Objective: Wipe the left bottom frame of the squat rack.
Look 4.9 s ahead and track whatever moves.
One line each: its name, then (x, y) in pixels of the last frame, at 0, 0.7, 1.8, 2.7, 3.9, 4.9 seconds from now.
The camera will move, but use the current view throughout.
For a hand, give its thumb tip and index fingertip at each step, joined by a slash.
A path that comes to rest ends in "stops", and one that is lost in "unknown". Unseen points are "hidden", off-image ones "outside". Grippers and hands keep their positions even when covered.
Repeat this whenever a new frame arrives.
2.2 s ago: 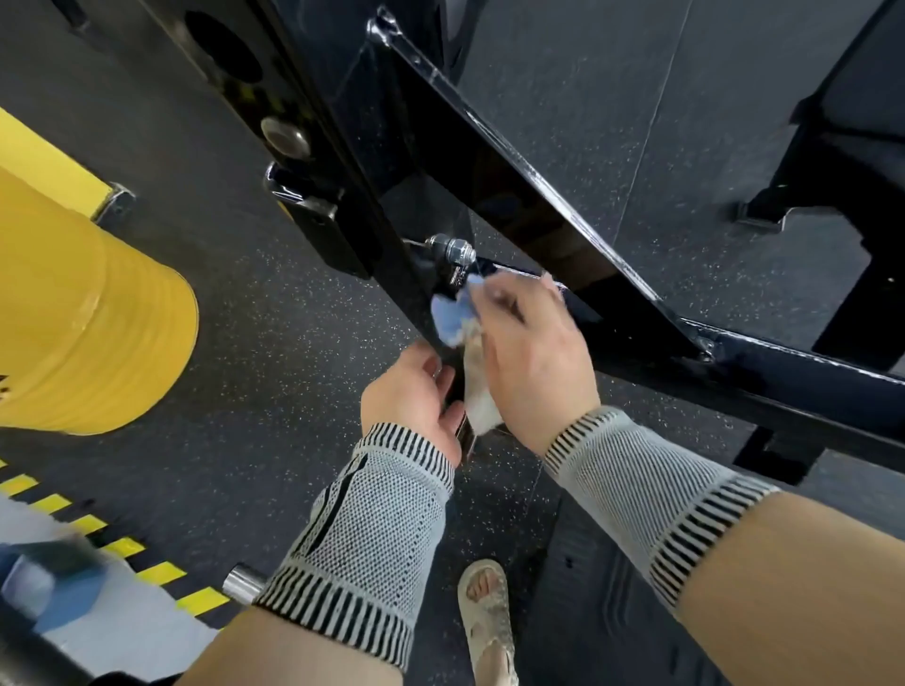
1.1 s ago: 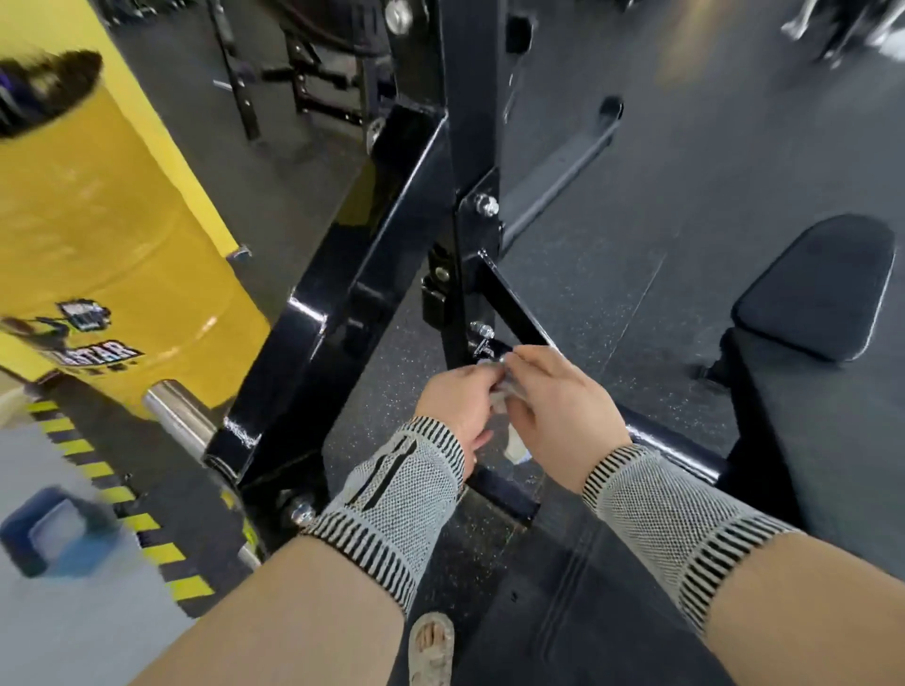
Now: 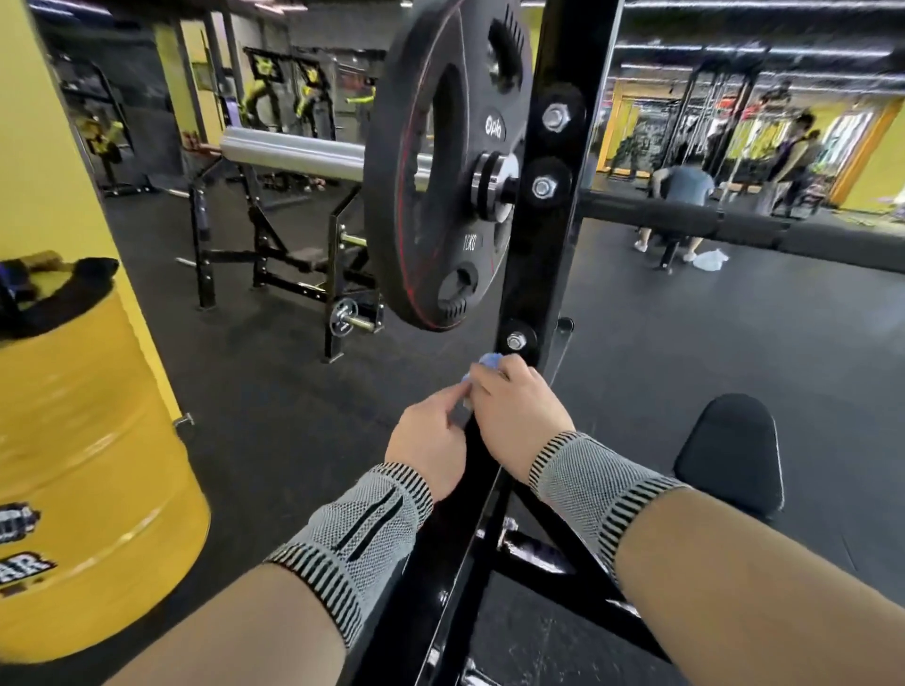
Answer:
blue and white cloth: (481, 373) (479, 383) (476, 380) outside hidden hidden
left hand: (451, 416)/(473, 377) (450, 421)/(472, 388) (434, 413)/(461, 374) outside unknown
right hand: (481, 413)/(475, 397) (494, 405)/(492, 401) (486, 414)/(486, 402) outside unknown

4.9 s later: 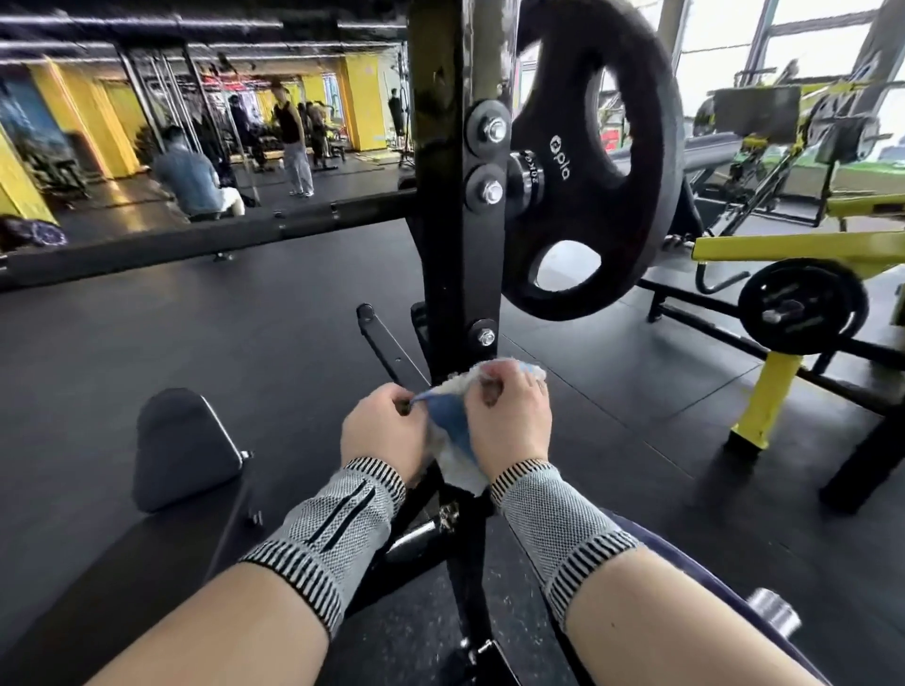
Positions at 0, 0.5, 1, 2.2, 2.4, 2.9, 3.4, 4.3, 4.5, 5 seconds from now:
blue and white cloth: (455, 419) (466, 397) (468, 395) (469, 402) (465, 396) (482, 386) (474, 406) (432, 444) (466, 385) (452, 399)
left hand: (417, 393)/(416, 396) (443, 367)/(438, 373) (449, 375)/(454, 374) (444, 400)/(456, 387) (442, 407)/(455, 395) (481, 411)/(477, 376) (422, 449)/(446, 450) (361, 443)/(377, 428) (376, 433)/(395, 422) (398, 447)/(415, 435)
right hand: (482, 379)/(484, 370) (472, 371)/(478, 381) (477, 373)/(474, 385) (483, 367)/(483, 379) (464, 373)/(466, 387) (494, 370)/(492, 373) (445, 443)/(443, 434) (447, 433)/(434, 433) (493, 374)/(481, 361) (463, 405)/(447, 396)

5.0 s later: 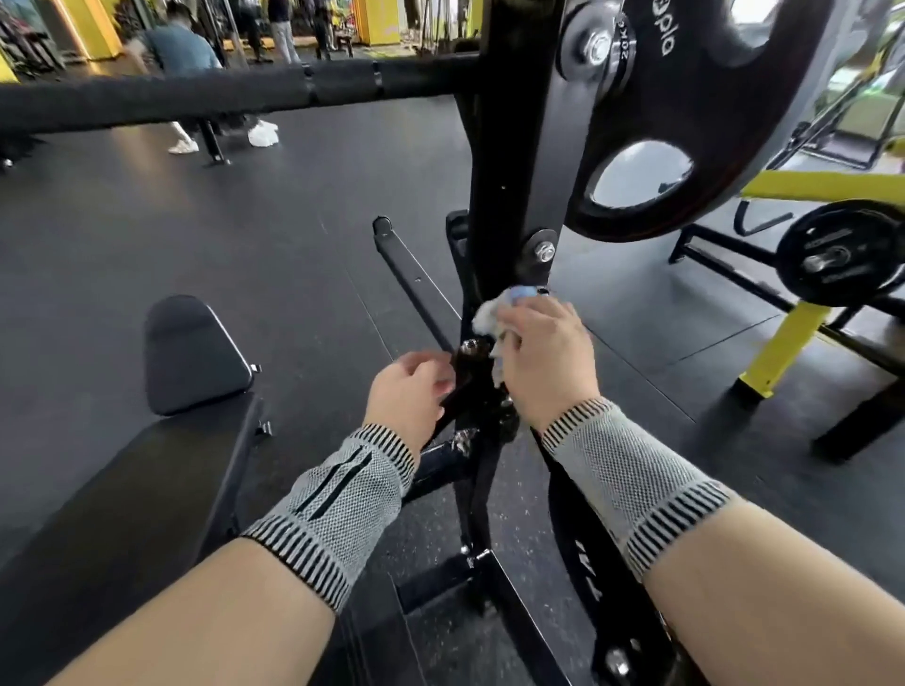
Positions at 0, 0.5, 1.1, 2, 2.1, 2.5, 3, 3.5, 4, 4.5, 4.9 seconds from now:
blue and white cloth: (498, 320) (457, 526) (466, 450) (463, 450) (465, 451) (455, 507) (463, 443) (464, 448) (455, 462) (462, 446) (445, 512)
left hand: (433, 369)/(452, 357) (413, 495)/(424, 473) (412, 478)/(392, 426) (415, 482)/(392, 428) (414, 482)/(391, 428) (415, 482)/(389, 428) (411, 485)/(392, 428) (411, 484)/(393, 429) (411, 485)/(392, 429) (409, 487)/(393, 430) (361, 516)/(356, 472)
right hand: (510, 328)/(491, 317) (477, 507)/(466, 501) (421, 480)/(444, 436) (437, 477)/(448, 439) (439, 476)/(450, 438) (464, 514)/(461, 490) (438, 465)/(442, 432) (440, 465)/(445, 437) (452, 490)/(455, 454) (441, 466)/(445, 430) (453, 510)/(447, 495)

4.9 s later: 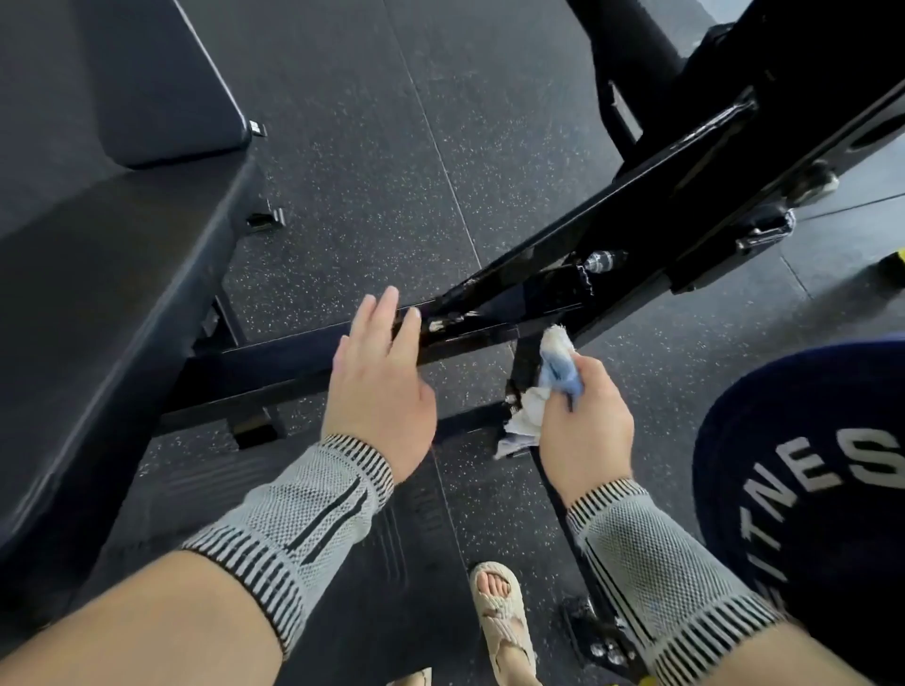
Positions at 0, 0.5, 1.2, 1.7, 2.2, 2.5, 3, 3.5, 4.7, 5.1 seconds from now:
blue and white cloth: (549, 382) (450, 331) (486, 321) (506, 350) (484, 321) (473, 324) (438, 336) (383, 333) (375, 353) (390, 293)
left hand: (411, 366)/(408, 293) (357, 410)/(365, 326) (372, 414)/(380, 330) (372, 414)/(381, 328) (371, 413)/(380, 327) (370, 409)/(379, 328) (368, 414)/(373, 329) (348, 407)/(354, 327) (347, 369)/(364, 369) (371, 282)/(391, 261)
right hand: (566, 382)/(556, 356) (462, 385)/(444, 351) (473, 346)/(465, 322) (527, 325)/(523, 318) (456, 357)/(461, 315) (440, 350)/(441, 325) (394, 357)/(390, 333) (394, 384)/(390, 339) (386, 361)/(373, 342) (448, 364)/(444, 348)

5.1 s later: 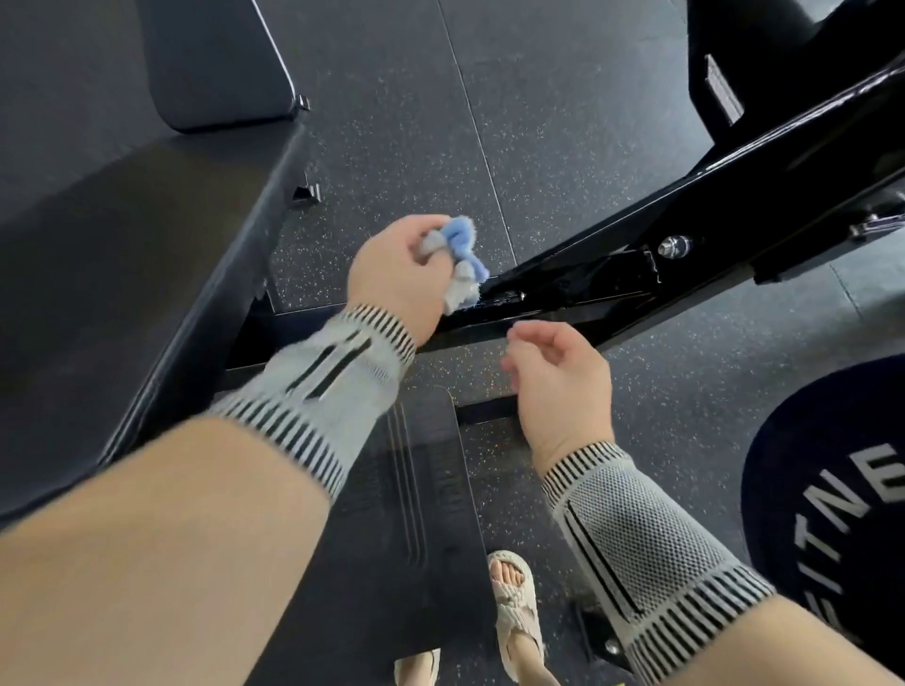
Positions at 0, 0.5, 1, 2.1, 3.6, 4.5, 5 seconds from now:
blue and white cloth: (458, 263) (525, 361) (508, 319) (524, 314) (504, 327) (467, 416) (548, 472)
left hand: (440, 250)/(462, 230) (511, 375)/(537, 374) (414, 379)/(440, 342) (478, 333)/(473, 293) (468, 375)/(484, 319) (460, 410)/(460, 374) (518, 456)/(522, 446)
right hand: (512, 341)/(509, 324) (509, 361)/(514, 345) (531, 305)/(527, 310) (566, 281)/(557, 312) (518, 323)/(517, 322) (481, 411)/(466, 419) (597, 469)/(585, 487)

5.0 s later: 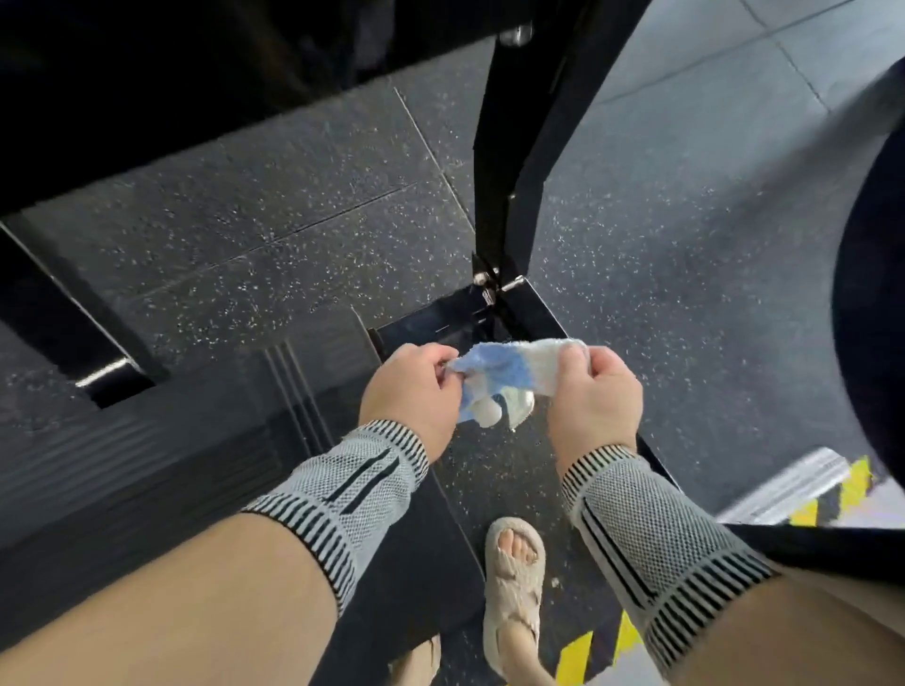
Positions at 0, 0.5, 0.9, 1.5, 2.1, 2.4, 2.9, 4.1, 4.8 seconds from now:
blue and white cloth: (501, 373) (506, 317) (491, 329) (492, 305) (496, 306) (498, 299) (497, 300) (485, 304) (485, 303)
left hand: (450, 362)/(455, 346) (474, 330)/(477, 324) (487, 325)/(474, 339) (489, 332)/(489, 299) (489, 342)/(490, 293) (489, 326)/(483, 282) (483, 327)/(485, 292) (478, 304)/(482, 292) (478, 319)/(485, 300)
right hand: (573, 347)/(560, 379) (552, 282)/(547, 291) (536, 300)/(537, 304) (509, 301)/(519, 310) (516, 291)/(523, 293) (529, 274)/(540, 281) (528, 275)/(535, 286) (516, 275)/(523, 299) (503, 292)/(527, 298)

